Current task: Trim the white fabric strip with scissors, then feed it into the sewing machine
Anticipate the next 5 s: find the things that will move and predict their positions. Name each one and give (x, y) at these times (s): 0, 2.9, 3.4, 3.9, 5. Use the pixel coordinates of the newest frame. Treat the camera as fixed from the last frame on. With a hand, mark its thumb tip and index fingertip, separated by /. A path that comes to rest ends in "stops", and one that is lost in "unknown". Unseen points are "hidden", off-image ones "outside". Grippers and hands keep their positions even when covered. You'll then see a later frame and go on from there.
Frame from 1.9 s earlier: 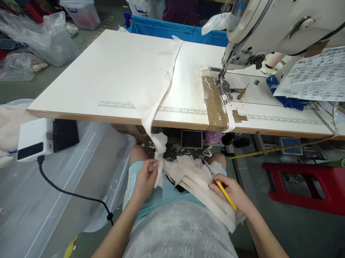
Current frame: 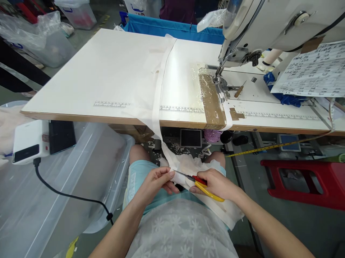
red and yellow scissors: (197, 182) (297, 206) (335, 248) (268, 215) (190, 175)
long white fabric strip: (155, 122) hidden (282, 236) (165, 123) (170, 119)
right hand: (189, 191)/(206, 186) (289, 197)/(280, 205) (311, 240)/(317, 245) (260, 211)/(266, 217) (183, 183)/(197, 177)

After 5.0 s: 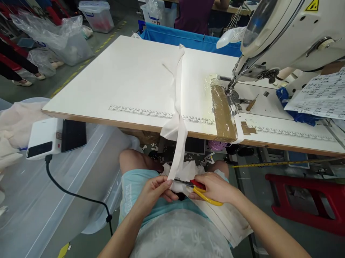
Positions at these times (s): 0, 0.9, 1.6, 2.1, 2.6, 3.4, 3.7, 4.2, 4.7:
red and yellow scissors: (195, 187) (190, 185) (195, 186) (205, 193) (209, 188) (208, 193) (209, 194) (208, 195) (205, 193)
long white fabric strip: (180, 128) (179, 127) (179, 114) (175, 116) (141, 126) (145, 126) stops
left hand: (175, 180)/(176, 184) (173, 180)/(173, 188) (169, 172)/(170, 171) (166, 152)/(166, 159) (183, 181)/(184, 180) (192, 180)/(188, 185) (193, 179)/(189, 185) (194, 181)/(188, 188) (196, 183)/(189, 189)
right hand: (189, 195)/(203, 190) (186, 190)/(197, 187) (188, 191)/(203, 190) (194, 199)/(204, 200) (199, 195)/(210, 196) (202, 201)/(215, 200) (201, 201)/(216, 199) (200, 201)/(215, 202) (196, 198)/(213, 197)

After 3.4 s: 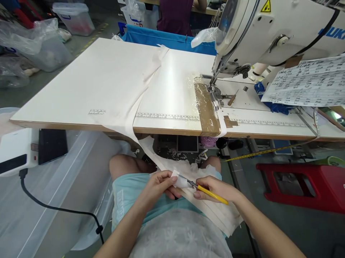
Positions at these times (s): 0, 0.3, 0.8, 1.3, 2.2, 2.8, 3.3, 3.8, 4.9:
red and yellow scissors: (198, 187) (199, 188) (199, 189) (196, 188) (278, 201) outside (264, 221) (190, 188) (185, 185)
long white fabric strip: (128, 128) (129, 128) (130, 127) (131, 127) (145, 131) (150, 136) (165, 129) (164, 129) (164, 125)
right hand: (192, 196)/(206, 193) (191, 195)/(207, 192) (191, 197)/(207, 195) (188, 194)/(204, 191) (254, 194)/(249, 196) (311, 219)/(304, 224) (248, 218)/(254, 222) (184, 197)/(198, 191) (181, 191)/(193, 185)

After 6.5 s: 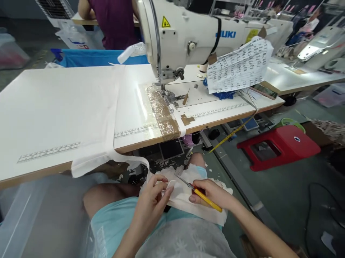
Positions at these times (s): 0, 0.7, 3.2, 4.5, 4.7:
red and yellow scissors: (195, 189) (191, 194) (284, 225) (169, 191) (169, 192)
long white fabric strip: (108, 149) (108, 149) (128, 152) (135, 139) (135, 139)
right hand: (187, 199)/(199, 195) (185, 206)/(200, 196) (273, 221)/(281, 227) (164, 202)/(177, 189) (164, 201)/(177, 191)

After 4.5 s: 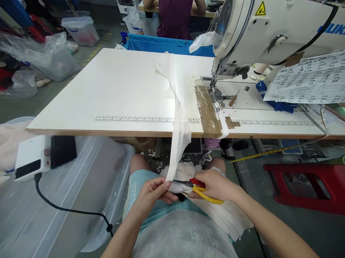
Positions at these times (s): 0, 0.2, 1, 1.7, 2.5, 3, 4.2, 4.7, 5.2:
red and yellow scissors: (195, 186) (194, 187) (200, 187) (214, 193) (205, 193) (202, 192) (210, 195) hidden hidden
long white fabric strip: (180, 128) (179, 128) (178, 108) (152, 123) (164, 131) (164, 130) (169, 134) (171, 135) (173, 135)
left hand: (173, 182)/(174, 187) (173, 182)/(174, 187) (167, 170)/(164, 163) (163, 182)/(164, 180) (186, 181)/(185, 185) (184, 179)/(183, 186) (184, 129)/(181, 124) unknown
right hand: (189, 195)/(203, 188) (188, 194)/(202, 189) (191, 192)/(206, 191) (203, 195)/(219, 197) (196, 203)/(211, 198) (193, 201)/(210, 196) (200, 196)/(209, 199) unknown

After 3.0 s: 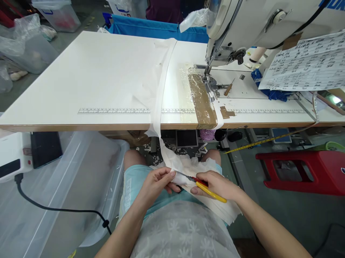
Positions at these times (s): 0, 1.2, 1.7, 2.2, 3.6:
red and yellow scissors: (198, 183) (205, 185) hidden hidden (192, 185)
long white fabric strip: (156, 122) (161, 126) (164, 126) stops
left hand: (179, 170)/(178, 178) (178, 120)/(174, 115) unknown
right hand: (189, 192)/(206, 186) (196, 186)/(204, 188) unknown

